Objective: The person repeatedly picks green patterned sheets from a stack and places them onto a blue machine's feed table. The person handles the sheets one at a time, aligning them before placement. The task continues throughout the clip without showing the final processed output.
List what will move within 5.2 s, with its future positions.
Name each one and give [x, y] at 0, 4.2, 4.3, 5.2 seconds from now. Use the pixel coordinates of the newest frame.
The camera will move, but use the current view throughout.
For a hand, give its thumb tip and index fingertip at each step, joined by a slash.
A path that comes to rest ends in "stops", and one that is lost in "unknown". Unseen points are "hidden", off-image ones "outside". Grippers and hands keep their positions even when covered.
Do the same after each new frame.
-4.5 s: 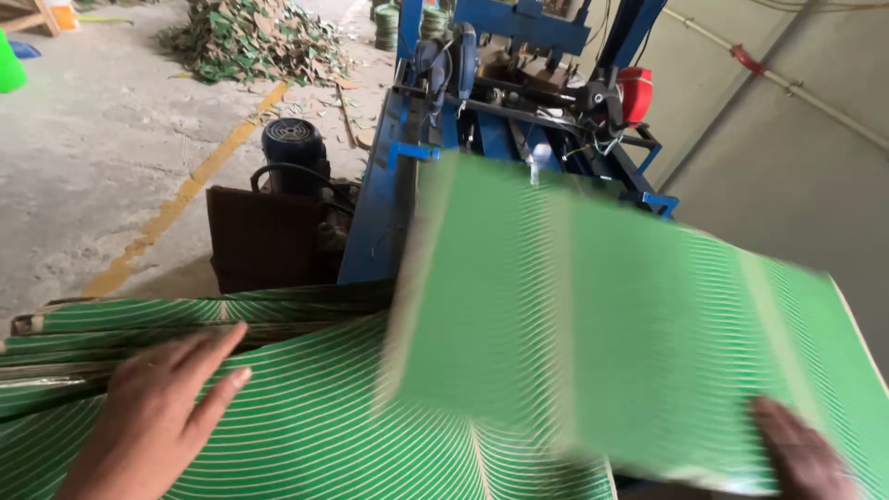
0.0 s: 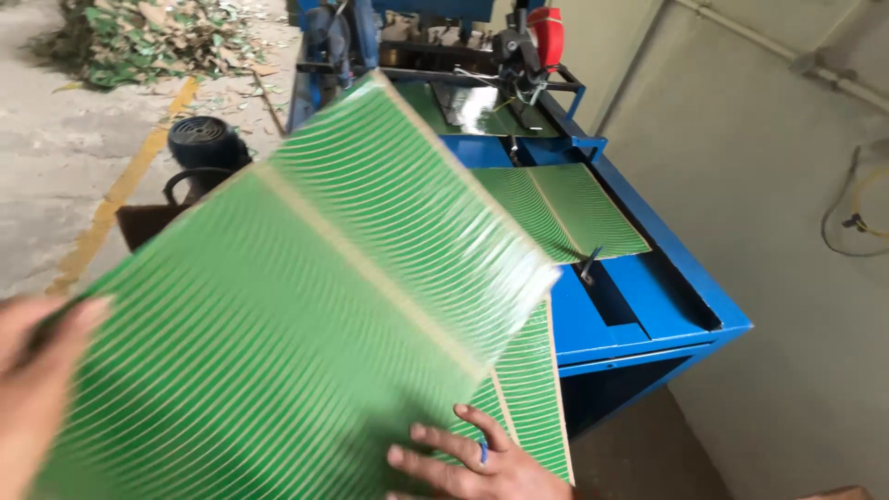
green leaf-patterned sheet: [264, 347] [500, 228] stops
green leaf-patterned sheet: hidden [275, 365] [315, 381] [407, 345]
left hand: [117, 305]/[112, 321] [129, 316]/[111, 320] [204, 307]/[190, 303] [220, 397]/[190, 353]
right hand: outside/[396, 482] [432, 475]/[397, 458] [402, 491]/[377, 472] unknown

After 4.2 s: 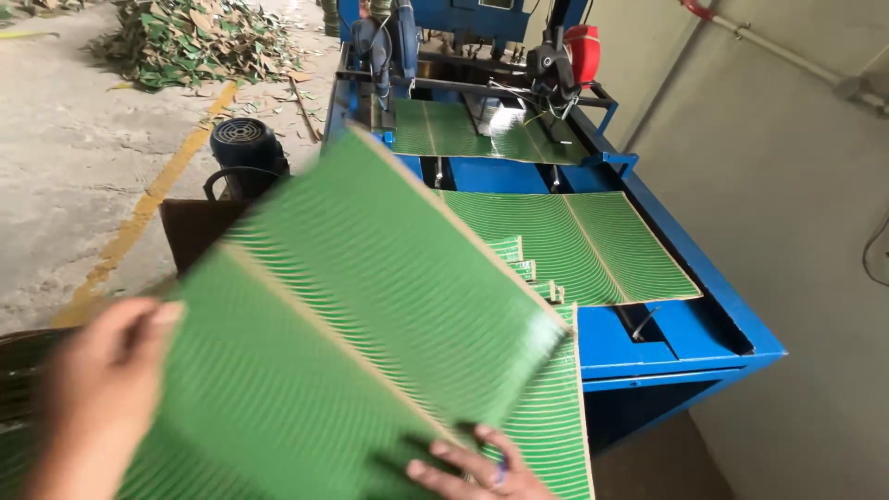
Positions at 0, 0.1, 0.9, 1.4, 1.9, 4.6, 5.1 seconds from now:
green leaf-patterned sheet: [306, 368] [339, 391] [397, 362] [458, 331] [474, 336] [563, 218] [554, 227]
left hand: [173, 313]/[155, 316] [243, 308]/[230, 303] [254, 398]/[229, 352] [237, 446]/[234, 413] [255, 461]/[248, 422] unknown
right hand: [454, 491]/[420, 470] outside/[400, 483] unknown

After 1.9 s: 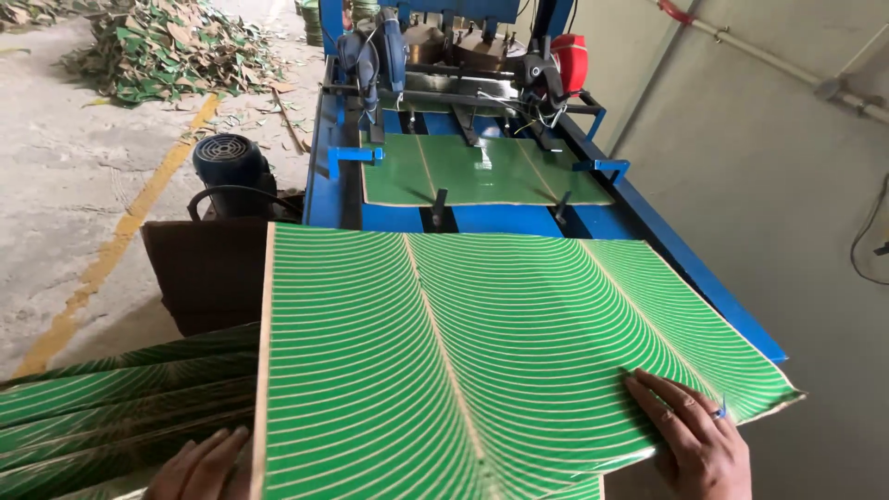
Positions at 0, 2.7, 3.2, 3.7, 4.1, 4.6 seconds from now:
green leaf-patterned sheet: [500, 354] [568, 227] [562, 237] stops
green leaf-patterned sheet: hidden hidden hidden [349, 374] [574, 288] [724, 229]
right hand: [663, 427]/[636, 377] [571, 295]/[553, 273] [552, 305]/[548, 273] [431, 499]/[399, 491] [642, 362]/[612, 332] [813, 368]/[808, 343]

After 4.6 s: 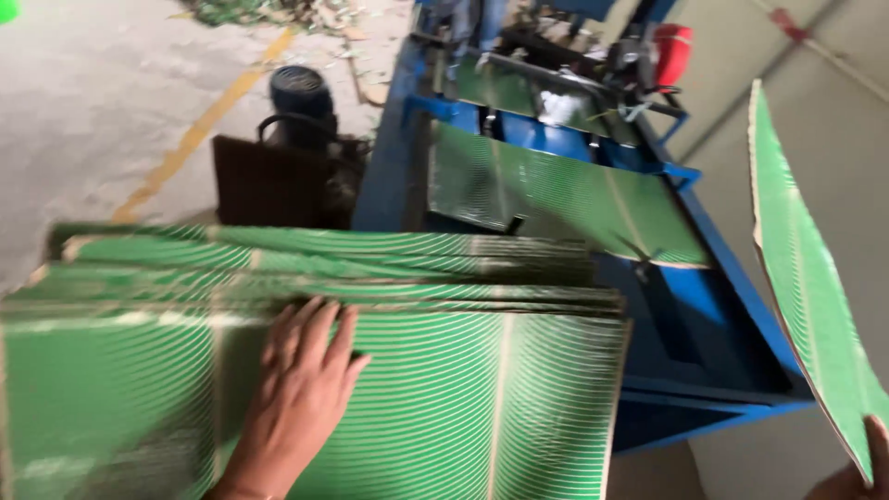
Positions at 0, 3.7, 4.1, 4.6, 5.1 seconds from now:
green leaf-patterned sheet: [813, 278] [570, 125] stops
green leaf-patterned sheet: [354, 410] [388, 356] [480, 360] [696, 319] [838, 292]
green leaf-patterned sheet: hidden hidden [138, 342] [138, 342] [374, 417]
left hand: [370, 358]/[349, 311] [216, 282]/[194, 291] [370, 259]/[361, 231] [351, 344]/[338, 307] [371, 348]/[340, 339]
right hand: [873, 445]/[875, 417] [612, 432]/[640, 383] [477, 467]/[463, 455] unknown

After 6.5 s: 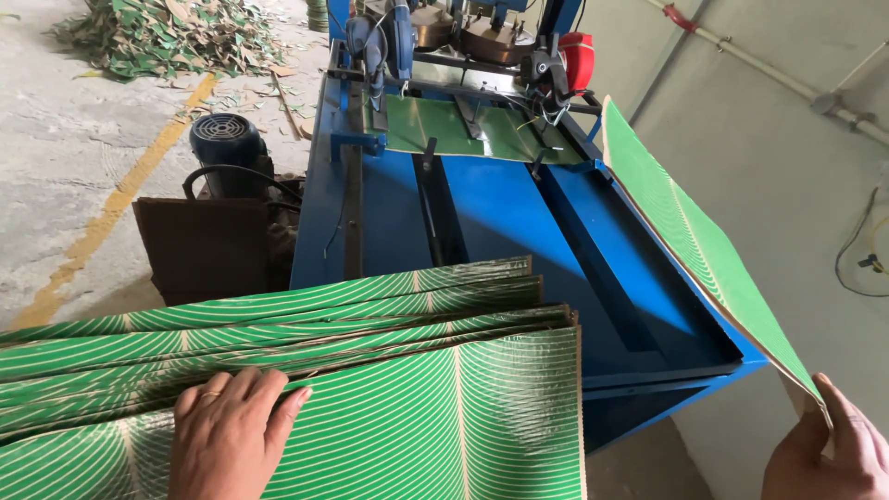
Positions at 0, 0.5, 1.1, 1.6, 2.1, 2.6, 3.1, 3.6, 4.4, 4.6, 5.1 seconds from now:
green leaf-patterned sheet: [702, 250] [658, 265] [559, 193] [519, 214] [476, 139] stops
green leaf-patterned sheet: [333, 437] [339, 440] [355, 424] [367, 411] [372, 411] [378, 371] [560, 303] [677, 246] [763, 259] [753, 265] [725, 266]
green leaf-patterned sheet: hidden hidden hidden hidden hidden hidden outside outside [364, 467] [356, 441] [329, 438]
left hand: [305, 394]/[278, 386] [305, 396]/[281, 387] [301, 400]/[277, 384] [293, 410]/[271, 395] [310, 391]/[284, 378] [299, 293]/[276, 300] [225, 325]/[223, 294] [328, 375]/[298, 359] [287, 444]/[236, 472] [277, 421]/[243, 415] [259, 405]/[227, 413]
right hand: [823, 425]/[820, 403] [806, 404]/[793, 366] [613, 200]/[601, 192] [556, 258]/[530, 239] [586, 304]/[589, 266] [438, 490]/[425, 471] [634, 370]/[617, 343] [781, 389]/[776, 350] [829, 436]/[829, 405] [827, 437]/[826, 406] [823, 431]/[812, 400]

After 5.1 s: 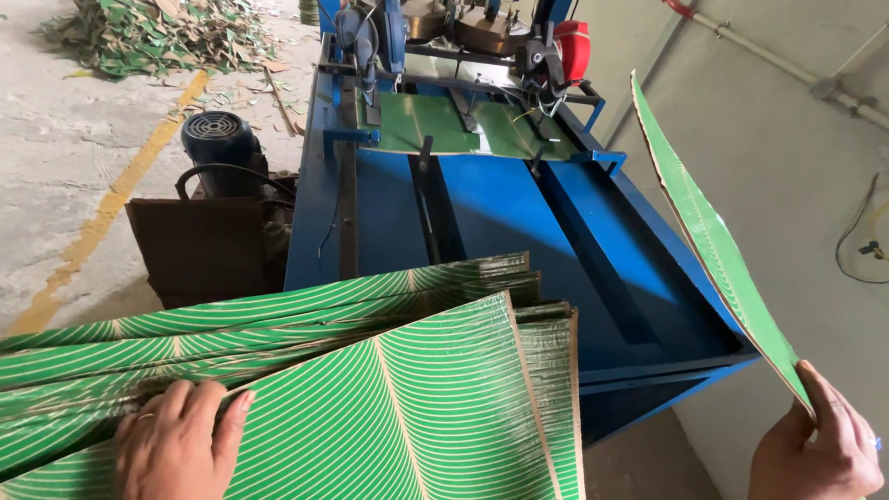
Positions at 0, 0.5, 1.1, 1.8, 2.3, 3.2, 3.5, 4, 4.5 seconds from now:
green leaf-patterned sheet: [715, 250] [656, 273] [554, 177] [515, 218] [505, 243] stops
green leaf-patterned sheet: [320, 431] [318, 433] [337, 422] [357, 411] [353, 421] [322, 448] [349, 427] [418, 369] [647, 249]
left hand: [248, 399]/[216, 408] [249, 406]/[219, 408] [245, 420]/[216, 418] [243, 421]/[211, 420] [244, 425]/[219, 420] [307, 346]/[303, 349] [317, 311]/[314, 315] [302, 317]/[301, 274] [310, 411]/[290, 371]
right hand: [816, 415]/[804, 384] [786, 386]/[760, 354] [606, 191]/[588, 180] [543, 261]/[518, 241] [551, 323]/[544, 291] outside/[409, 497] outside/[411, 493] [515, 439]/[505, 419] [674, 373]/[659, 346]

